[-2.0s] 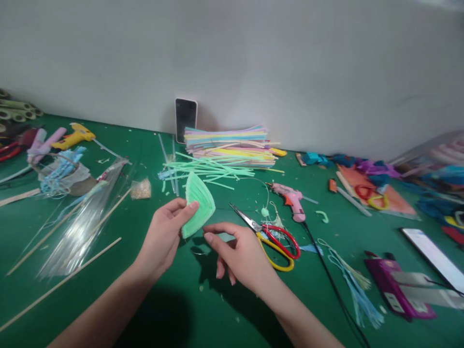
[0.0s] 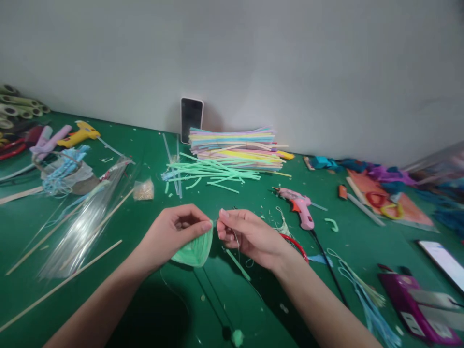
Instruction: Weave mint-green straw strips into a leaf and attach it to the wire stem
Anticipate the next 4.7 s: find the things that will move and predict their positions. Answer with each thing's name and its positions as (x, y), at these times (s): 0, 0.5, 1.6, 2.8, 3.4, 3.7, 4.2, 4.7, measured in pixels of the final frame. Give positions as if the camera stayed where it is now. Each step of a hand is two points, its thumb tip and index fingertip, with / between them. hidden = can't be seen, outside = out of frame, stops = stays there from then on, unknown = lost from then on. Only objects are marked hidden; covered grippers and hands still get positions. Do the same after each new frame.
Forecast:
mint-green woven leaf on wire stem with thread: (196, 246) (196, 248) (225, 211) (224, 223) (225, 228) stops
left hand: (213, 223)/(209, 227) (214, 225)/(212, 229) (175, 187)/(191, 206) (196, 202)/(196, 217) (199, 204)/(201, 218) (198, 203)/(203, 216) (200, 212)/(201, 216) (199, 210)/(201, 216)
right hand: (218, 211)/(219, 232) (221, 211)/(222, 232) (269, 204)/(262, 216) (197, 209)/(203, 211) (202, 208)/(204, 215) (201, 207)/(205, 214) (203, 209)/(207, 214) (204, 211)/(204, 213)

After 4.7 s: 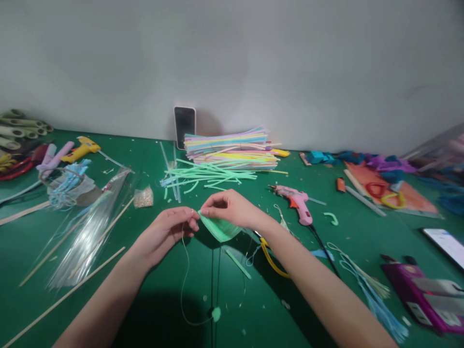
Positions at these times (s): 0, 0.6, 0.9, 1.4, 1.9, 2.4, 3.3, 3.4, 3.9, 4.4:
mint-green woven leaf on wire stem with thread: (220, 228) (220, 230) (221, 230) (218, 220) (213, 226) (207, 210) (209, 205) (209, 207) (194, 200) (213, 214)
short mint-green pipe cleaner offcut: (239, 264) (239, 264) (239, 264) (239, 264) (239, 264) (239, 264) (239, 264) (239, 264) (236, 265) (247, 209)
left hand: (195, 213)/(197, 219) (193, 209)/(195, 216) (201, 211)/(200, 219) (189, 205)/(187, 217) (203, 221)/(200, 224) (189, 204)/(196, 209) (193, 208)/(190, 207) (194, 209)/(191, 208) (175, 195)/(176, 193) (194, 209)/(192, 199)
right hand: (199, 213)/(201, 216) (199, 213)/(201, 216) (200, 214)/(197, 208) (252, 208)/(248, 217) (240, 221)/(240, 228) (243, 211)/(239, 201) (254, 205)/(217, 214) (252, 210)/(228, 212) (231, 258)/(237, 250) (259, 206)/(258, 196)

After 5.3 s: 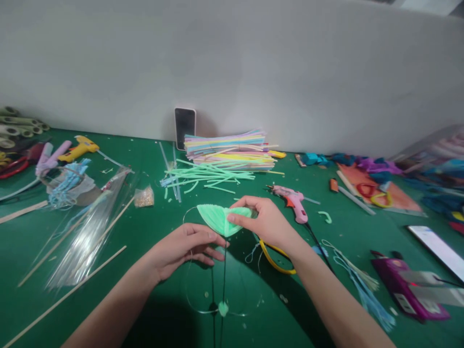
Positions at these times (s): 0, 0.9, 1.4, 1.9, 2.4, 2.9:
mint-green woven leaf on wire stem with thread: (224, 219) (220, 222) (219, 222) (218, 221) (216, 219) (181, 191)
left hand: (220, 235)/(225, 244) (207, 221)/(200, 219) (211, 222)/(209, 228) (224, 239)/(224, 247) (224, 233)/(221, 242) (197, 205)/(200, 204)
right hand: (228, 216)/(231, 214) (225, 221)/(227, 217) (223, 219)/(226, 218) (223, 216)/(224, 218) (224, 212)/(222, 211) (240, 222)/(234, 226)

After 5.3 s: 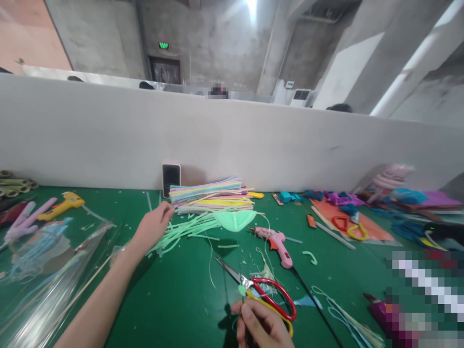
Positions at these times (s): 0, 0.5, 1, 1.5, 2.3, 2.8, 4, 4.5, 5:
mint-green woven leaf on wire stem with thread: hidden hidden (193, 247) (186, 265) (177, 271) (190, 270) (201, 278) (195, 279) (195, 279)
long mint-green pipe cleaner: hidden (225, 188) (210, 228) (212, 255) (240, 253) (260, 272) (231, 279) (227, 289) (215, 302)
left hand: (174, 210)/(172, 216) (181, 204)/(180, 213) (186, 228)/(183, 235) (174, 267)/(169, 280) (171, 258)/(170, 256) (177, 266)/(179, 256) (191, 276)/(201, 274) (181, 307)/(180, 317) (186, 283)/(185, 280)

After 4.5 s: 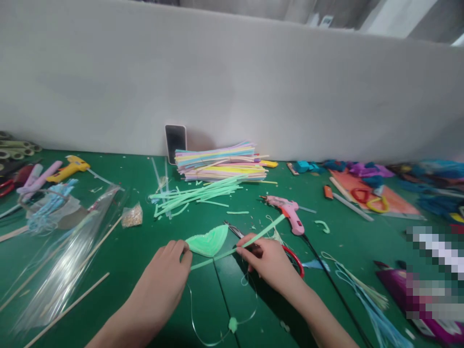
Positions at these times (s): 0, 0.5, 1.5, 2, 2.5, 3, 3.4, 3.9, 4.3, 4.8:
mint-green woven leaf on wire stem with thread: (208, 242) (208, 242) (208, 242) (208, 242) (208, 242) (208, 242) (208, 242) (175, 247) (182, 261) (185, 252)
long mint-green pipe cleaner: (236, 250) (224, 261) (209, 249) (204, 249) (203, 255) (202, 255) (202, 272) (180, 277) (181, 284) (198, 291)
left hand: (191, 263)/(190, 271) (194, 244)/(193, 241) (204, 250)/(205, 253) (207, 245)/(207, 246) (206, 249)/(207, 249) (205, 248)/(206, 245) (194, 255)/(161, 209) (174, 241)/(173, 231) (183, 254)/(178, 257) (178, 243)/(177, 243)
right hand: (238, 248)/(237, 250) (229, 259)/(228, 264) (209, 257)/(213, 257) (209, 250)/(208, 231) (208, 247)/(209, 241) (206, 244)/(210, 246) (223, 251)/(220, 250) (217, 286)/(215, 286) (217, 295)/(218, 295) outside

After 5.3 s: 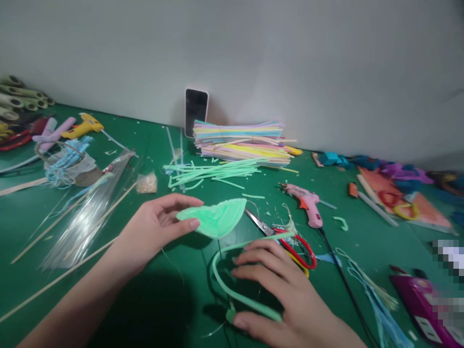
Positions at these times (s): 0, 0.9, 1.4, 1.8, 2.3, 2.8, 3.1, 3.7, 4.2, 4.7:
mint-green woven leaf on wire stem with thread: (215, 217) (220, 211) (220, 211) (220, 211) (220, 211) (220, 211) (220, 211) (217, 204) (213, 203) (209, 205)
long mint-green pipe cleaner: (215, 263) (196, 246) (212, 230) (220, 228) (223, 218) (221, 219) (221, 220) (221, 222) (226, 229) (223, 235)
left hand: (202, 220)/(201, 205) (198, 249)/(199, 255) (201, 231)/(207, 234) (210, 227)/(213, 228) (213, 220)/(216, 223) (221, 222)/(223, 218) (221, 222)/(222, 223) (208, 218)/(210, 217) (216, 232)/(223, 232) (213, 246)/(222, 251)
right hand: (233, 316)/(232, 280) (244, 237)/(241, 236) (247, 230)/(245, 230) (229, 228)/(223, 225) (222, 225)/(212, 211) (225, 226)/(209, 213) (218, 236)/(216, 209) (236, 210)/(229, 212) (244, 201)/(238, 208) (250, 201)/(248, 209)

